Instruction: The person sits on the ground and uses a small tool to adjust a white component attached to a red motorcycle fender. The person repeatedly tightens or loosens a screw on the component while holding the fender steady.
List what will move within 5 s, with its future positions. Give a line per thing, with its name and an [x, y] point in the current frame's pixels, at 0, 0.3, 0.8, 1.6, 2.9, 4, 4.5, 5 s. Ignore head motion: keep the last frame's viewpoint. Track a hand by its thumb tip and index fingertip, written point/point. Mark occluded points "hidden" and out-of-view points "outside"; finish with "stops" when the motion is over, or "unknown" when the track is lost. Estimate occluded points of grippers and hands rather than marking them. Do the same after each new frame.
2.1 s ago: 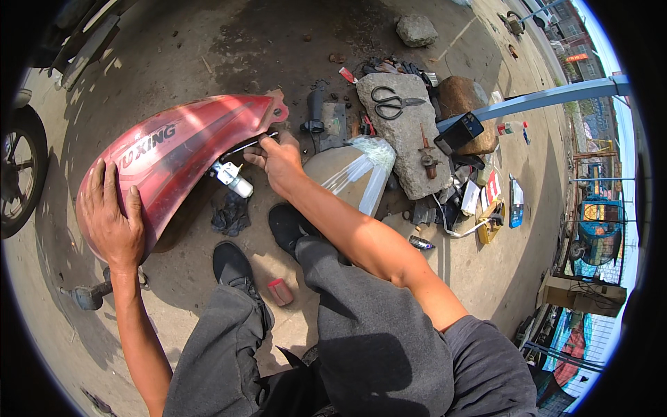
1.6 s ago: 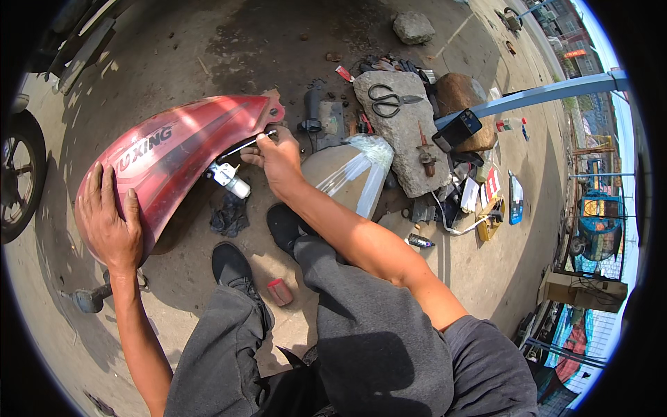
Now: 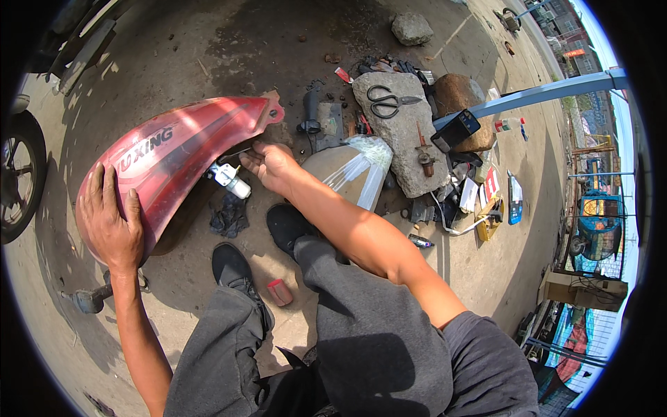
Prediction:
right hand: [256, 141]/[248, 140] [254, 150]/[246, 149] [263, 134]/[257, 130] [264, 134]/[258, 130] [258, 139]/[252, 140] [269, 132]/[263, 131] [260, 153]/[254, 152] [266, 133]/[259, 131]

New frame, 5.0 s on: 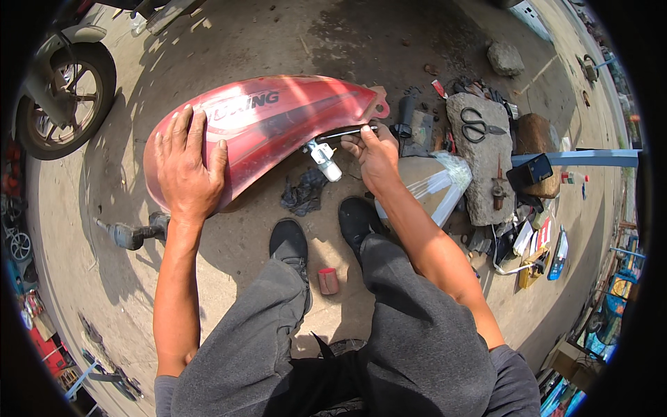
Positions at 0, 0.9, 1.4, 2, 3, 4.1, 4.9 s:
small silver wrench: [345, 133] [346, 133] [344, 140] [343, 139] [339, 146] [343, 142] [330, 144]
right hand: [365, 125]/[358, 121] [367, 126]/[361, 121] [358, 139]/[352, 137] [356, 136]/[348, 132] [342, 143]/[335, 139] [355, 140]/[349, 137] [336, 141]/[329, 138]

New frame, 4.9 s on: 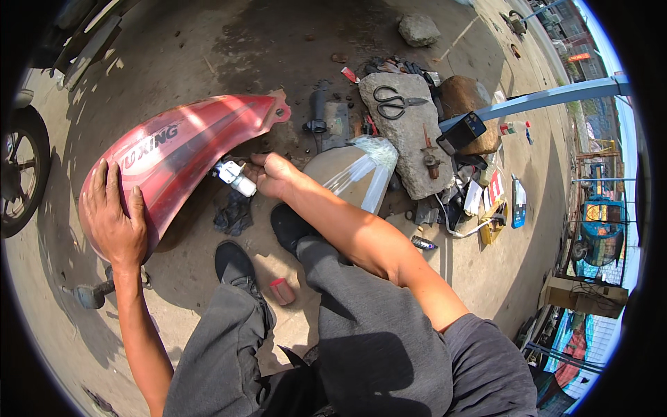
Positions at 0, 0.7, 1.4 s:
small silver wrench: [247, 158] [251, 145] [246, 153]
right hand: [252, 154]/[245, 153] [268, 133]/[262, 132] [260, 148]/[254, 145]

